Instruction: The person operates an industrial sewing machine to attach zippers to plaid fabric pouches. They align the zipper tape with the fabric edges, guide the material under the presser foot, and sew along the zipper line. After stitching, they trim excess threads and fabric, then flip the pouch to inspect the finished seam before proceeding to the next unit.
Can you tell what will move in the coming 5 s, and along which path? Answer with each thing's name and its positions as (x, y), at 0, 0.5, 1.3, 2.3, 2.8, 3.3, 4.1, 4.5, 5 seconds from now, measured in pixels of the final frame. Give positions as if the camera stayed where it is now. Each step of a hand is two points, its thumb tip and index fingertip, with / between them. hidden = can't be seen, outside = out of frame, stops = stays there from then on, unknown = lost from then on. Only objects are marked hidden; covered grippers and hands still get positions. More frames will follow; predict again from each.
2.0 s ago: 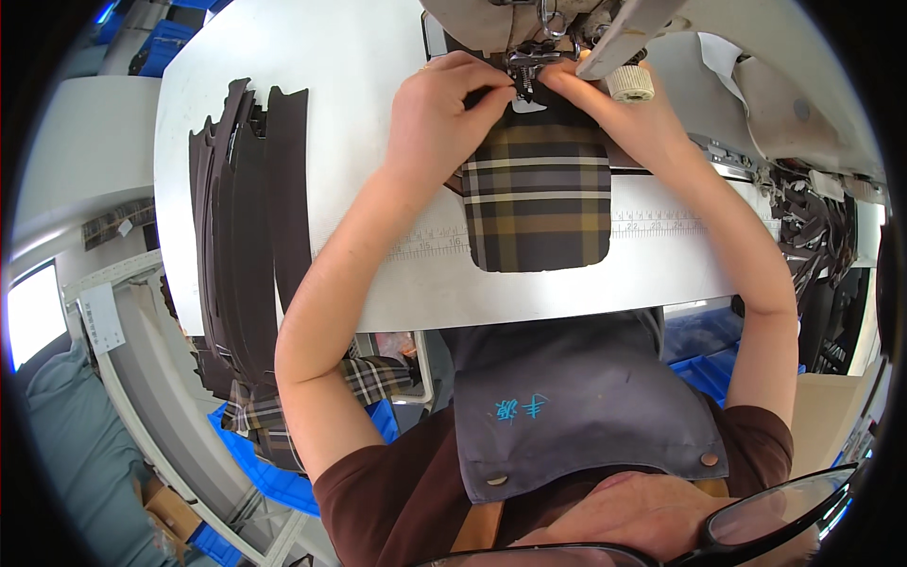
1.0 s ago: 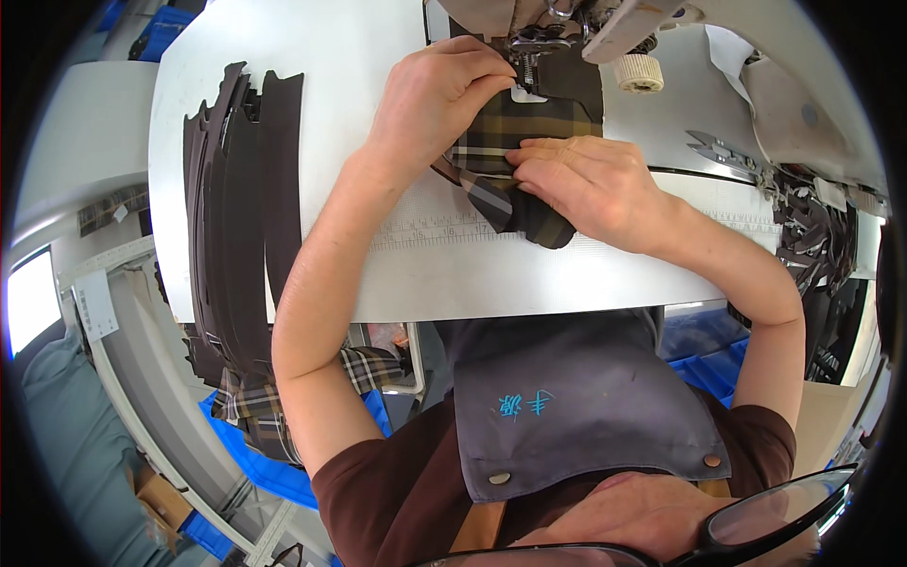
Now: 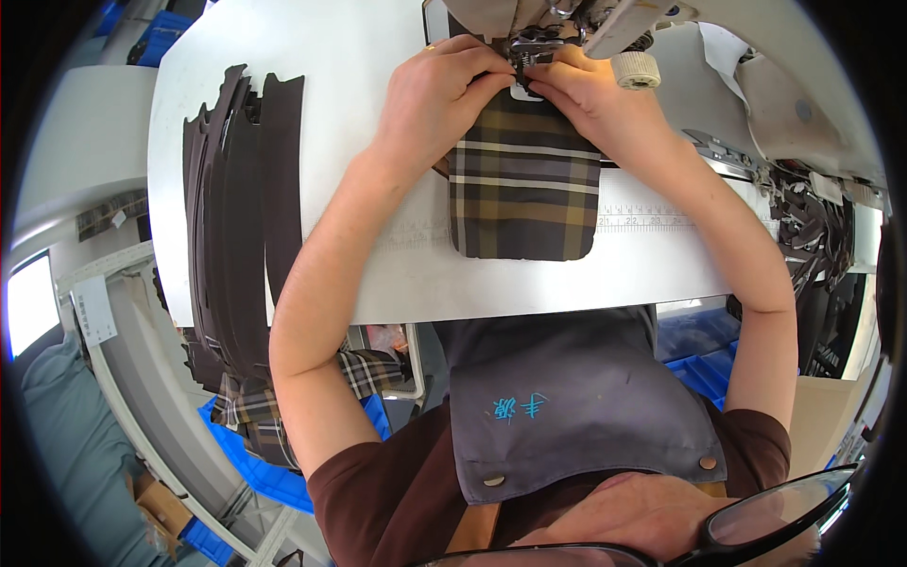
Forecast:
plaid panel with sewn zipper and dark lining: (524, 156) (524, 157) (526, 154) (521, 131) (524, 129) (524, 129) (524, 127) (525, 119) (420, 61)
metal thread snips: (723, 152) (723, 152) (723, 152) (723, 152) (723, 152) (723, 152) (723, 152) (714, 137) (746, 121)
left hand: (500, 78)/(501, 67) (503, 82)/(505, 72) (481, 99)/(507, 88) (466, 83)/(496, 73) (466, 78)/(500, 70) (472, 80)/(499, 71) (470, 81)/(498, 75) (463, 70)/(475, 58) (483, 115)/(477, 112)
right hand: (540, 90)/(540, 82) (563, 137)/(572, 134) (573, 116)/(529, 91) (664, 131)/(649, 95) unknown

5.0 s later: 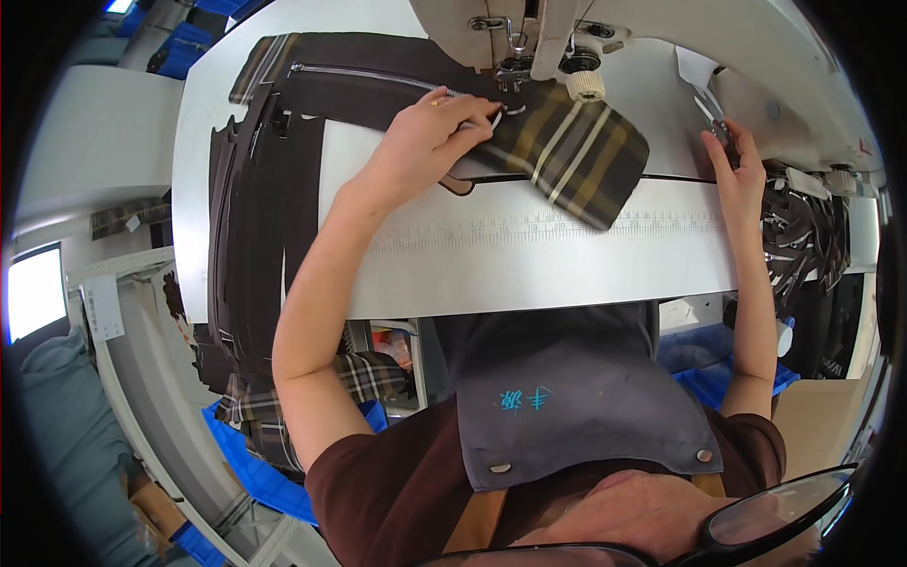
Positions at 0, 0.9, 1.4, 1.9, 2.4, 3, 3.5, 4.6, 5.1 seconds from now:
plaid panel with sewn zipper and dark lining: (425, 88) (409, 204) (422, 216) (434, 212) (408, 231) (285, 389) (314, 503) (303, 524) hidden
metal thread snips: (719, 128) (551, 177) (604, 136) (706, 144) stops
plaid panel with zipper slot: hidden hidden hidden hidden hidden (285, 456) (285, 456) (211, 546) (294, 424)
left hand: (479, 135)/(474, 132) (453, 305)/(457, 300) (441, 333)/(453, 306) (334, 134)/(348, 127) (267, 139)/(280, 109) (233, 309)/(215, 287) (257, 482)/(244, 486) (188, 497)/(173, 483) unknown
right hand: (706, 132)/(719, 117) (560, 196)/(558, 174) (595, 158)/(591, 129) (530, 302)/(497, 279) (506, 283)/(495, 225) (694, 119)/(682, 96) (705, 101)/(696, 84) (345, 195)/(316, 150) (401, 434)/(304, 161)

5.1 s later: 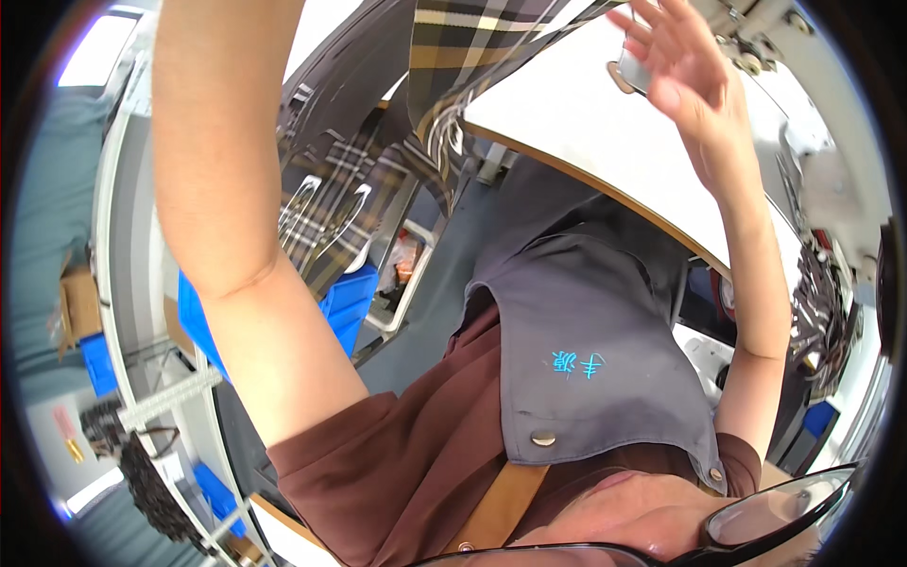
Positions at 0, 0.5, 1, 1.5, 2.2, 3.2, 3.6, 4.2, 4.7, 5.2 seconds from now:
plaid panel with zipper slot: (412, 86) (648, 92) (622, 131) (627, 117) (657, 140) (664, 145) (643, 135) (634, 128) (642, 126) (671, 126)
bundle of dark zippers: (822, 312) (822, 312) (822, 312) (822, 312) (822, 312) (822, 312) (822, 312) (794, 310) (791, 315) (799, 309)
right hand: (683, 76)/outside (673, 143)/(658, 127) (672, 179)/(669, 118) (671, 108)/(661, 82) (701, 97)/(708, 94) (726, 104)/(729, 102) (800, 286)/(805, 273) (828, 310)/(832, 303) (822, 313)/(834, 294) (827, 324)/(844, 322)

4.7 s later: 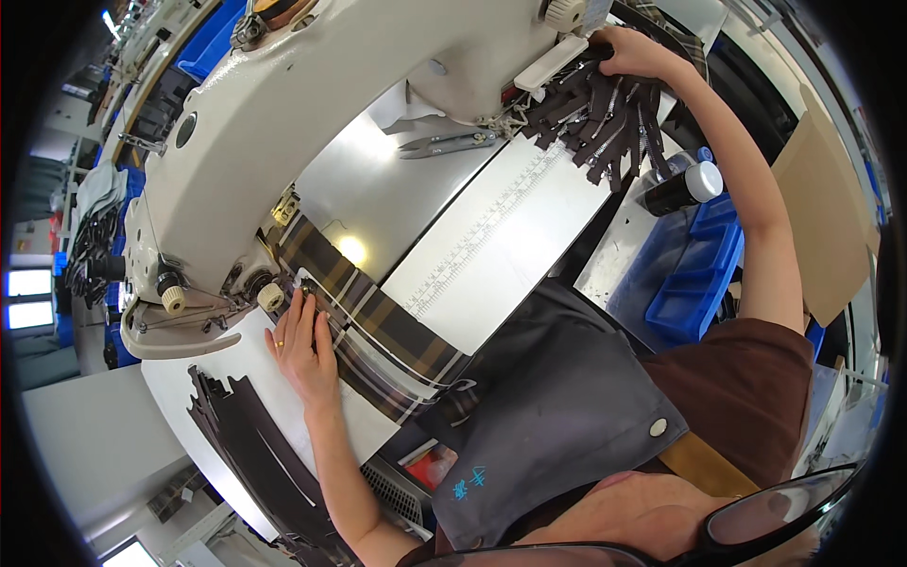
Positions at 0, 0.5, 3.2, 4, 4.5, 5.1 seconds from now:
plaid panel with zipper slot: (361, 323) (355, 336) (355, 336) (355, 336) (366, 342) (363, 341)
bundle of dark zippers: (602, 111) (596, 109) (595, 94) stops
dark zipper with metal teeth: hidden hidden (389, 371) (378, 352) (385, 327) (376, 326)
left hand: (319, 320)/(307, 302) (647, 218)/(668, 189) (466, 407)/(483, 392) (447, 411)/(468, 379) (329, 314)/(317, 298) (322, 309)/(316, 292)
right hand: (605, 65)/(585, 37) (620, 65)/(620, 38) (391, 298)/(355, 305) (352, 288)/(327, 294) (361, 273)/(342, 279) (349, 280)/(330, 283)

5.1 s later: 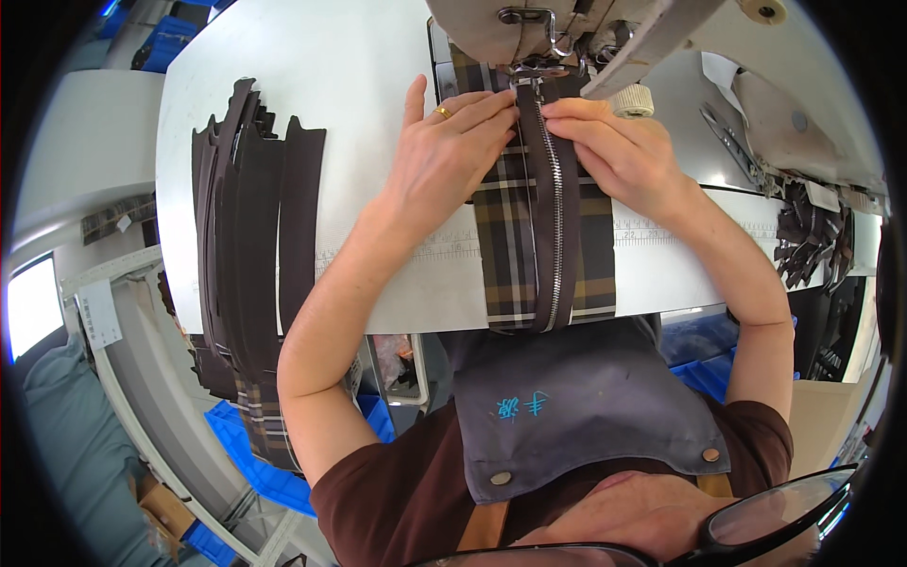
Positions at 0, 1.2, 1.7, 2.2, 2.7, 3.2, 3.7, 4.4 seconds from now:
plaid panel with zipper slot: (539, 210) (537, 209) (540, 209) (542, 181) (537, 207) (562, 219) (580, 231) (583, 229)
dark brown lining strip: (298, 230) (298, 230) (298, 230) (303, 190) (430, 278) (475, 238) (508, 226) (509, 222)
left hand: (503, 134)/(512, 112) (493, 137)/(518, 113) (489, 134)/(518, 110) (352, 230)/(339, 204) (395, 332)/(436, 289) (460, 208)/(485, 162) (487, 148)/(518, 109) (475, 151)/(521, 113)
right hand: (570, 140)/(560, 125) (559, 135)/(545, 115) (558, 138)/(546, 110) (560, 135)/(552, 108) (552, 135)/(545, 108) (549, 144)/(545, 115) (547, 149)/(543, 119) (550, 150)/(543, 112)

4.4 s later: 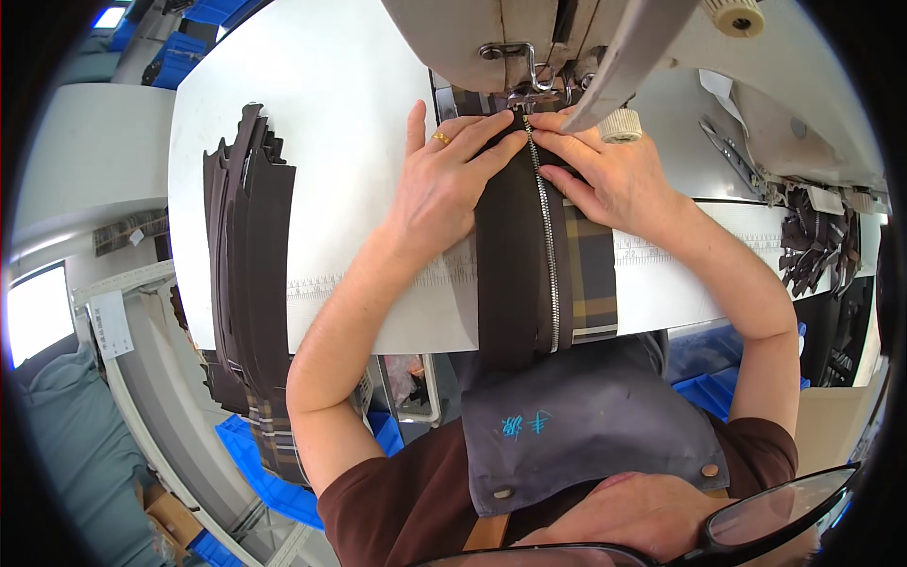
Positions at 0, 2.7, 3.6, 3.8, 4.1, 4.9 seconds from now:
plaid panel with zipper slot: (587, 248) (576, 226) (580, 227) (580, 227) (581, 220) (583, 230)
left hand: (477, 175)/(520, 136) (508, 186)/(522, 130) (502, 183)/(526, 131) (506, 184)/(530, 135) (502, 177)/(534, 133) (477, 167)/(529, 126)
right hand: (550, 171)/(541, 134) (809, 158)/(840, 105) (595, 98)/(601, 88) (601, 95)/(607, 92) (604, 95)/(614, 92) (573, 130)/(532, 102)

